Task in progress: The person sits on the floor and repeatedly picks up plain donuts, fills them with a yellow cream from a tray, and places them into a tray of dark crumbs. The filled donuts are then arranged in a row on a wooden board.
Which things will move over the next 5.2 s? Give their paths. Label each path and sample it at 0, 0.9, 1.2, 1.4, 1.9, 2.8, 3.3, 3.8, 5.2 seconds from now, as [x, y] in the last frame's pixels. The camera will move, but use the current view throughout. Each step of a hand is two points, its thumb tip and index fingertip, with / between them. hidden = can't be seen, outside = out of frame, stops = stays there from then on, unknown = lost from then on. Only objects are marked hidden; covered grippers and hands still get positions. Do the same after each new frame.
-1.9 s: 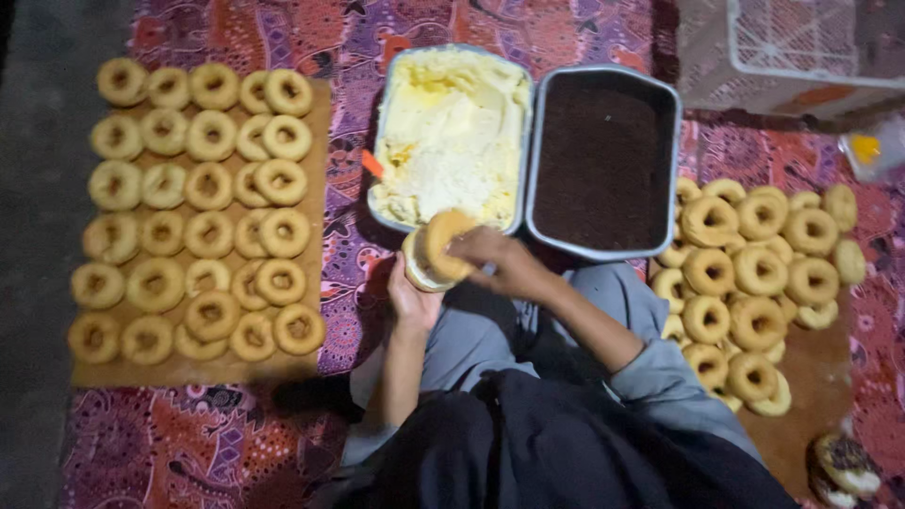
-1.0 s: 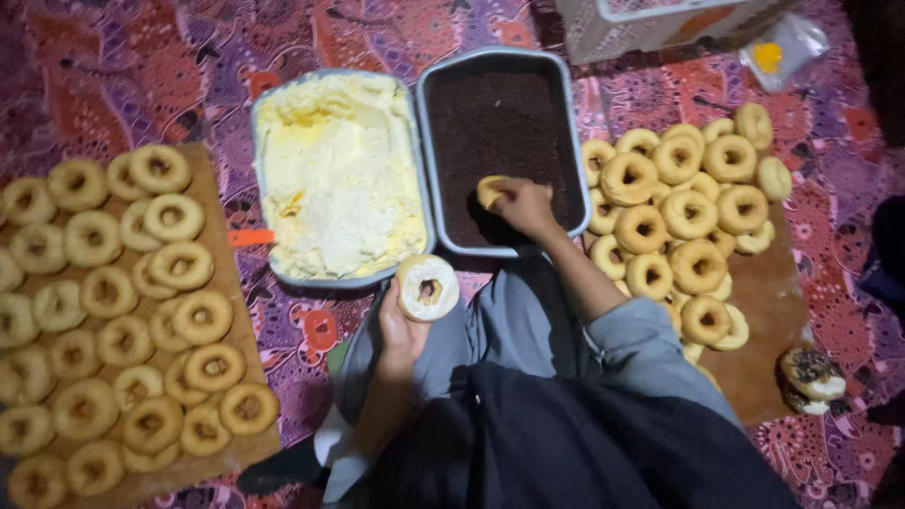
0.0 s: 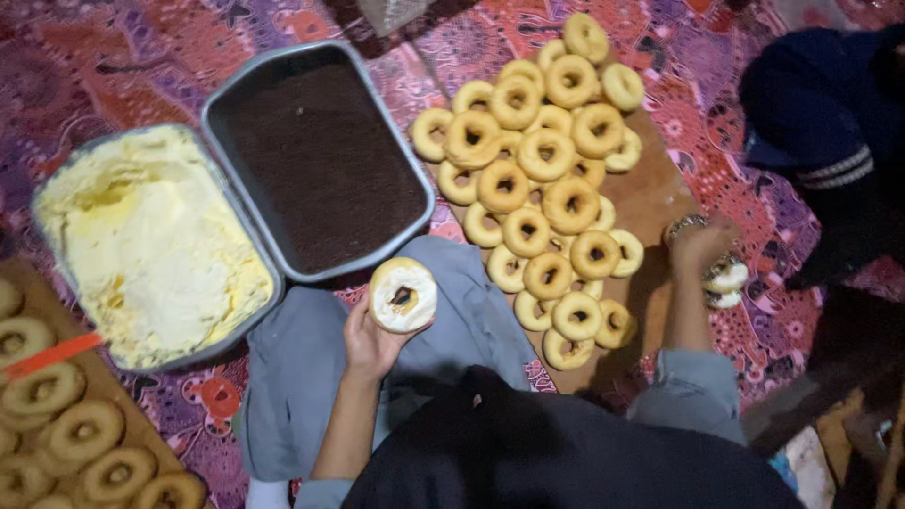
donut with cream and sprinkles: [403, 296] [340, 204] [498, 208] [622, 200] [689, 216] [689, 204] [682, 206] stops
donut with cream and sprinkles: [598, 130] [598, 130] [598, 130] [598, 130] [598, 130] [598, 130] [628, 114] [464, 229] [143, 434]
left hand: [366, 295]/[397, 277] [258, 341]/[276, 329] [277, 319]/[297, 310] [309, 303]/[328, 297] [351, 292]/[372, 286] [368, 290]/[390, 285] [363, 296]/[382, 289] [375, 288]/[378, 272] [184, 415]/[182, 379]
right hand: [718, 210]/[727, 208] [335, 205]/[338, 197] [527, 197]/[512, 190] [655, 198]/[657, 188] [746, 217]/[774, 202] [669, 232]/[720, 182] [611, 118]/[631, 117] [495, 189]/[500, 164] [193, 342]/[167, 319]

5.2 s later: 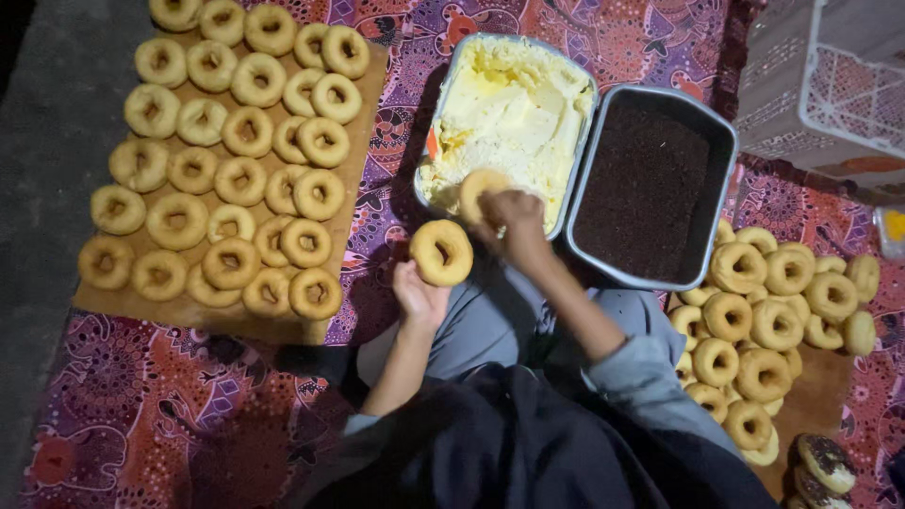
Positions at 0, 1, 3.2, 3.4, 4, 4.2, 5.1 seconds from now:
donut with cream and sprinkles: [485, 195] [481, 207] [843, 467] stops
donut with cream and sprinkles: [441, 253] [449, 251] [603, 313] [600, 331] [616, 240] [640, 264] [853, 441]
left hand: [405, 255]/[421, 231] [415, 246]/[440, 228] [601, 293]/[619, 295] [600, 295]/[612, 302] [490, 257]/[501, 260] [495, 263]/[506, 267] [593, 287]/[605, 297]
right hand: [477, 222]/[483, 194] [489, 232]/[489, 203] [876, 478]/[886, 478] [748, 368]/[725, 352] [612, 246]/[619, 233] [669, 269]/[658, 255] outside

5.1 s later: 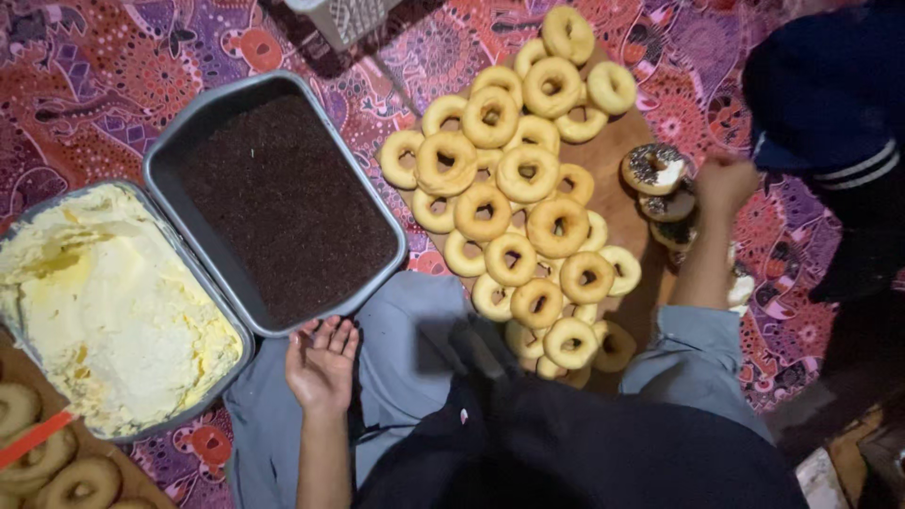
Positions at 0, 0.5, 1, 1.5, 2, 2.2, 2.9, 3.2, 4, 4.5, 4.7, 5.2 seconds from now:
donut with cream and sprinkles: [611, 86] [611, 86] [611, 86] [595, 97] [579, 108] [573, 106] [187, 367] [141, 443] [145, 466] [128, 332] [148, 443] [236, 319]
donut with cream and sprinkles: [580, 117] [580, 117] [580, 117] [580, 117] [580, 117] [561, 122] [194, 402] [188, 427] [195, 437] [188, 420] [187, 435] [244, 392]
plain golden donut: [552, 86] [552, 86] [552, 86] [563, 82] [459, 147] stops
left hand: [291, 336]/[314, 327] [294, 328]/[316, 320] [274, 337]/[298, 326] [263, 345]/[284, 332] [260, 354]/[278, 341] [267, 354]/[286, 336] [159, 439]/[180, 387] [147, 456]/[158, 414] [152, 453]/[164, 411] [150, 459]/[156, 420] [146, 459]/[153, 420] [197, 412]/[211, 378]
right hand: [702, 157]/[707, 150] [642, 226]/[691, 158] [628, 119]/[671, 100] [570, 82]/[579, 71] [571, 118]/[586, 108] [567, 111]/[596, 99] [185, 390]/[170, 359] [165, 436]/[127, 435] [162, 452]/[125, 443] [141, 376]/[109, 353] [185, 433]/[141, 422] [270, 328]/[229, 302]

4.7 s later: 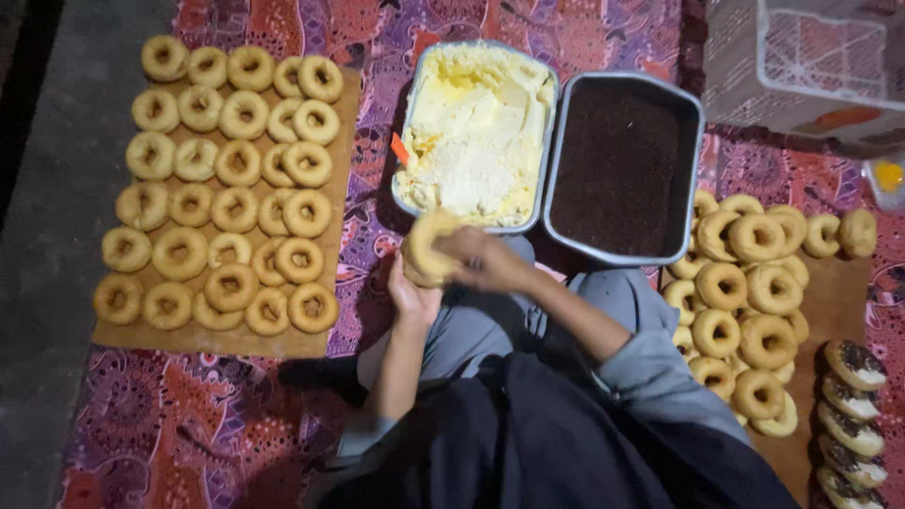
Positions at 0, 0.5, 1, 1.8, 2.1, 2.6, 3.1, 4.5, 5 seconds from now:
donut with cream and sprinkles: [436, 243] [543, 222] [604, 225] [845, 334] [861, 336] stops
donut with cream and sprinkles: [423, 263] [481, 269] [503, 292] [519, 278] [521, 299] [619, 203] [630, 248] hidden [861, 300]
donut with cream and sprinkles: [858, 233] [858, 233] [858, 233] [858, 233] [858, 233] [858, 233] [858, 233] [892, 245] [886, 230]
donut with cream and sprinkles: [823, 235] [823, 235] [823, 235] [823, 235] [823, 235] [823, 235] [823, 235] [823, 235] [842, 241]
left hand: [396, 254]/[420, 235] [446, 255]/[471, 243] [470, 275]/[493, 271] [479, 266]/[507, 263] [491, 281]/[514, 284] [508, 272]/[508, 260] [499, 276]/[491, 249] [467, 301]/[476, 296] [467, 293]/[473, 290]
right hand: [461, 258]/[452, 227] [554, 246]/[553, 209] [618, 234]/[610, 218] [874, 352]/[891, 353] [781, 324]/[774, 318] [611, 214]/[611, 208] [661, 238]/[644, 230] [864, 251]/[875, 271] [839, 238]/[860, 239]

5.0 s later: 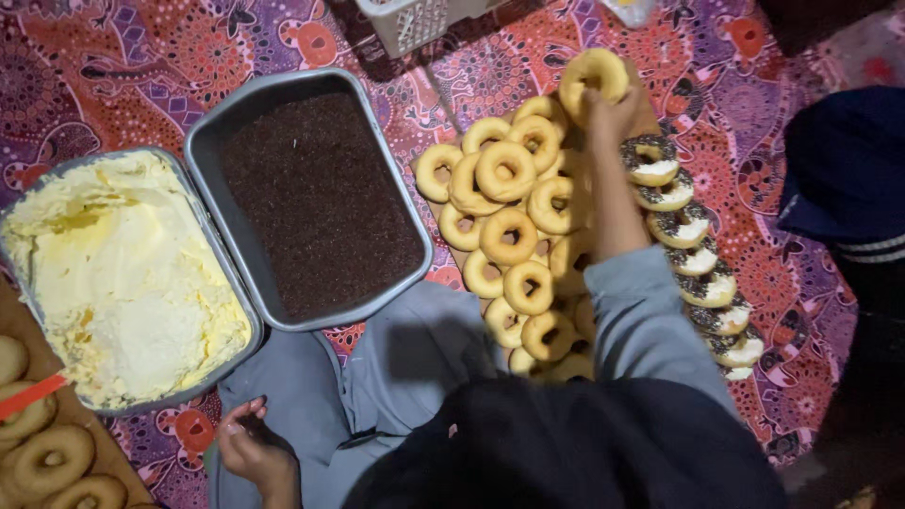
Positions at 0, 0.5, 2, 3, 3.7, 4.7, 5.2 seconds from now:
donut with cream and sprinkles: [595, 81] [385, 359] [176, 456] [127, 373] [132, 427] [165, 391] [322, 247]
donut with cream and sprinkles: [584, 96] [418, 331] [194, 451] [201, 385] [178, 406] [218, 403] [290, 374]
left hand: [231, 424]/[246, 407] [375, 352]/[359, 329] [135, 484]/[169, 430] [156, 416]/[166, 380] [139, 433]/[148, 399] [163, 424]/[189, 387] [241, 381]/[269, 357]
right hand: [587, 88]/[610, 72] [443, 302]/[405, 312] [209, 461]/[185, 451] [140, 395]/[117, 373] [159, 438]/[120, 434] [174, 452]/[126, 427] [309, 260]/[304, 234]

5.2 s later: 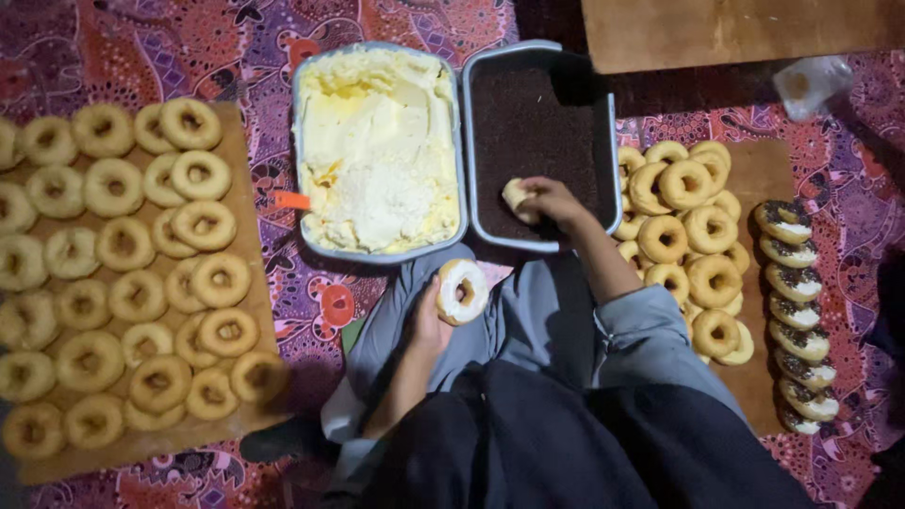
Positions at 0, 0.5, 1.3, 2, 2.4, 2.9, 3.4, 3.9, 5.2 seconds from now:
donut with cream and sprinkles: [520, 199] [625, 226] [787, 200] stops
donut with cream and sprinkles: [461, 291] [454, 292] [469, 287] [560, 183] [551, 206] [795, 197] [815, 155] stops
plain golden donut: [715, 334] [715, 334] [715, 334] [715, 334] [715, 334] [715, 334] [715, 334] [715, 334] [749, 336]
left hand: [427, 279]/[449, 270] [416, 282]/[439, 272] [429, 286]/[452, 274] [435, 284]/[454, 277] [426, 284]/[447, 274] [430, 274]/[455, 263] [441, 272]/[464, 259] stops
right hand: [523, 200]/[522, 181] [658, 229]/[643, 209] [803, 208]/[817, 203] [546, 191]/[546, 177] [558, 212]/[547, 200] [806, 217]/[807, 209] [813, 175]/[838, 169] [772, 208]/[837, 179] [735, 339]/[753, 344]

